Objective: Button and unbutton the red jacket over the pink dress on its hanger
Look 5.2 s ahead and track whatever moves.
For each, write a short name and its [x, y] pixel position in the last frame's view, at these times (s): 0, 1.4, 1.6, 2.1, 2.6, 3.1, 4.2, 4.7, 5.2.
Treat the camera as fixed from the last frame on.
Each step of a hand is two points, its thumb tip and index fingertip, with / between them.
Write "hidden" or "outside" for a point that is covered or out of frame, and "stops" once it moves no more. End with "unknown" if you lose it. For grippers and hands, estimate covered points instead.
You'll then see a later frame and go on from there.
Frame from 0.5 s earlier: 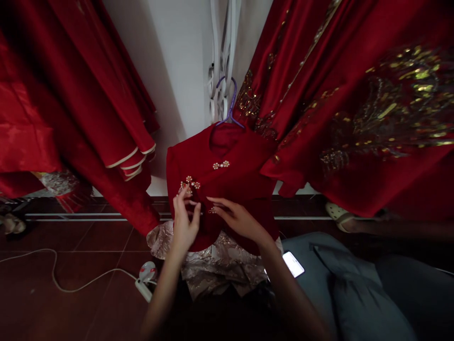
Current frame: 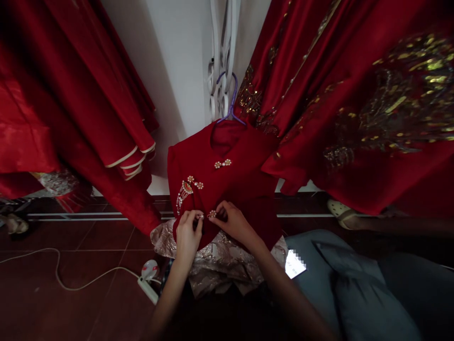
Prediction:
red jacket with flower clasps: [223, 185] [225, 185] [225, 185] [225, 185] [225, 187] [225, 186] [227, 188] [229, 188] [237, 187]
left hand: [201, 219]/[204, 216] [209, 221]/[207, 214] [208, 221]/[208, 215] [199, 222]/[197, 218] [209, 223]/[208, 216] [211, 221]/[207, 218] [200, 192]/[204, 191] [204, 183]/[207, 183] [231, 170]/[231, 164]
right hand: [212, 217]/[216, 212] [212, 214]/[210, 210] [213, 213]/[211, 211] [216, 221]/[213, 209] [223, 214]/[219, 211] [213, 219]/[213, 215] [228, 224]/[224, 220] [225, 226]/[221, 222] [232, 233]/[227, 229]

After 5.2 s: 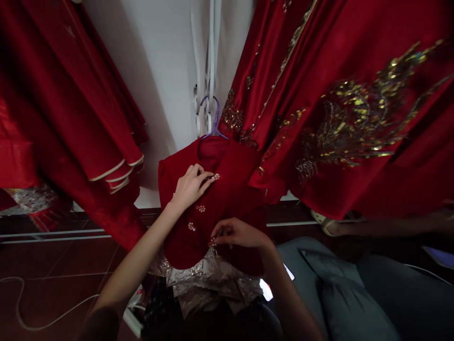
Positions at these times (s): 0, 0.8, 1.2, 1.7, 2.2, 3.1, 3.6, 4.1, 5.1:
red jacket with flower clasps: [213, 199] [211, 203] [210, 160] [205, 166] [159, 221] stops
pink brocade dress: [211, 275] [211, 275] [211, 275] [211, 275] [221, 234] [222, 241] [221, 243] [221, 244] [220, 239]
purple hanger: [215, 130] [215, 130] [215, 130] [215, 130] [215, 130] [210, 145] [204, 145] [204, 146] [217, 144]
left hand: [214, 182]/[214, 176] [212, 177]/[216, 179] [175, 169]/[171, 149] [161, 162]/[162, 164] [177, 161]/[178, 156] [200, 181]/[199, 179] [206, 191]/[205, 192] [208, 191]/[206, 192] [167, 176]/[169, 179]
right hand: [216, 244]/[212, 241] [209, 180]/[212, 167] [217, 162]/[239, 159] [257, 159]/[260, 170] [256, 155]/[254, 155] [261, 189]/[260, 187] [276, 176]/[276, 176] [277, 178]/[275, 176] [263, 145]/[266, 156]

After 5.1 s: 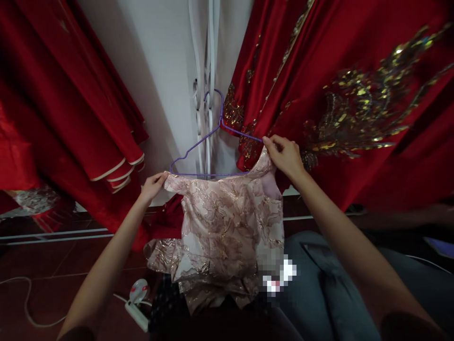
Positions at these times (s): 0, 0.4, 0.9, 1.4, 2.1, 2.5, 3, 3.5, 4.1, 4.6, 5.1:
red jacket with flower clasps: [167, 220] [167, 220] [167, 220] [167, 220] [174, 201] [180, 186] [172, 185] [176, 185] [165, 185] [166, 186] [180, 174]
left hand: [168, 174]/[170, 177] [165, 176]/[169, 177] [166, 171]/[169, 172] [163, 164]/[170, 165] unknown
right hand: [264, 140]/[268, 151] [265, 139]/[269, 151] [264, 140]/[269, 151] [259, 143]/[264, 155] [260, 143]/[265, 154] [265, 143]/[269, 153] [261, 144]/[265, 153] [247, 144]/[254, 155] [223, 170]/[222, 174] [223, 175]/[219, 177] [227, 163]/[226, 155]

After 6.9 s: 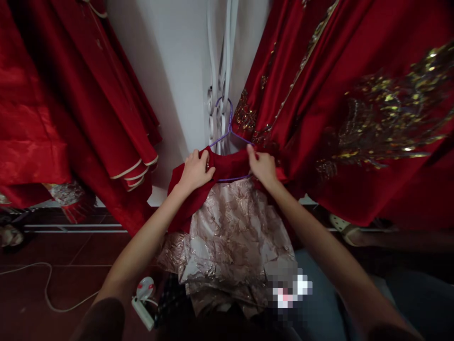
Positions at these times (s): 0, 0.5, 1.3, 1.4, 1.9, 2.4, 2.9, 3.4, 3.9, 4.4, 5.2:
red jacket with flower clasps: [223, 169] [222, 162] [220, 178] [221, 179] [221, 181] [220, 182] [220, 181] [221, 182] [221, 182] [220, 182] [216, 177]
left hand: [211, 168]/[208, 162] [193, 172]/[192, 168] [219, 186]/[219, 179] [219, 185]/[219, 177] [218, 184]/[213, 180] [217, 186]/[217, 183] [221, 188]/[221, 186] [223, 188]/[223, 188] [223, 189]/[224, 189] [219, 207]/[224, 188] [173, 225]/[166, 220]
right hand: [246, 149]/[246, 166] [245, 183]/[245, 167] [225, 183]/[227, 178] [226, 184]/[228, 179] [225, 186]/[224, 179] [224, 183]/[221, 178] [227, 184]/[221, 176] [226, 187]/[222, 174] [224, 187]/[219, 177] [228, 184]/[231, 175] [247, 212]/[243, 205]

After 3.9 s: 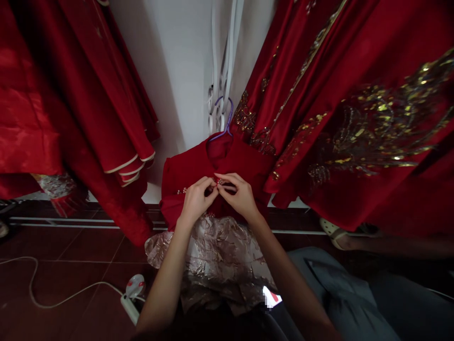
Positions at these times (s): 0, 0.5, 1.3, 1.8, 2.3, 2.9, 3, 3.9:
red jacket with flower clasps: [216, 182] [216, 182] [212, 176] [209, 188] [218, 187] [221, 192] stops
left hand: [218, 189]/[219, 189] [214, 207]/[220, 188] [166, 223]/[160, 218] [221, 254]/[219, 238] [198, 249]/[210, 229] [197, 236]/[205, 224] [198, 236]/[206, 224] [190, 201]/[188, 197]
right hand: [220, 187]/[216, 176] [223, 184]/[227, 176] [241, 213]/[237, 205] [290, 196]/[286, 190] [302, 175]/[305, 171] [224, 215]/[221, 215] [223, 213]/[218, 212] [206, 204]/[202, 198]

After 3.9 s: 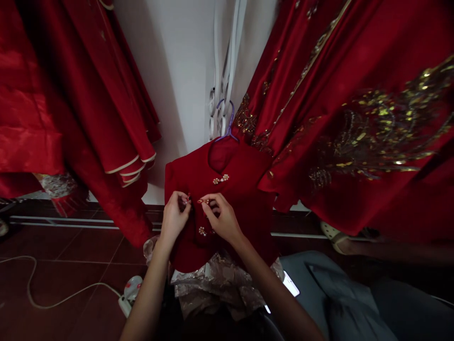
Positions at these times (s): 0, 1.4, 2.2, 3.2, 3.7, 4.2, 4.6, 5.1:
left hand: [190, 202]/[188, 199] [195, 205]/[192, 198] [200, 229]/[203, 226] [200, 229]/[202, 223] [199, 231]/[199, 223] [203, 230]/[204, 227] [203, 229]/[202, 227] [200, 218]/[201, 217]
right hand: [206, 206]/[203, 200] [201, 196]/[206, 197] [214, 227]/[216, 225] [207, 224]/[207, 224] [210, 225]/[207, 222] [214, 226]/[210, 223] [209, 227]/[209, 224] [210, 228]/[210, 225]

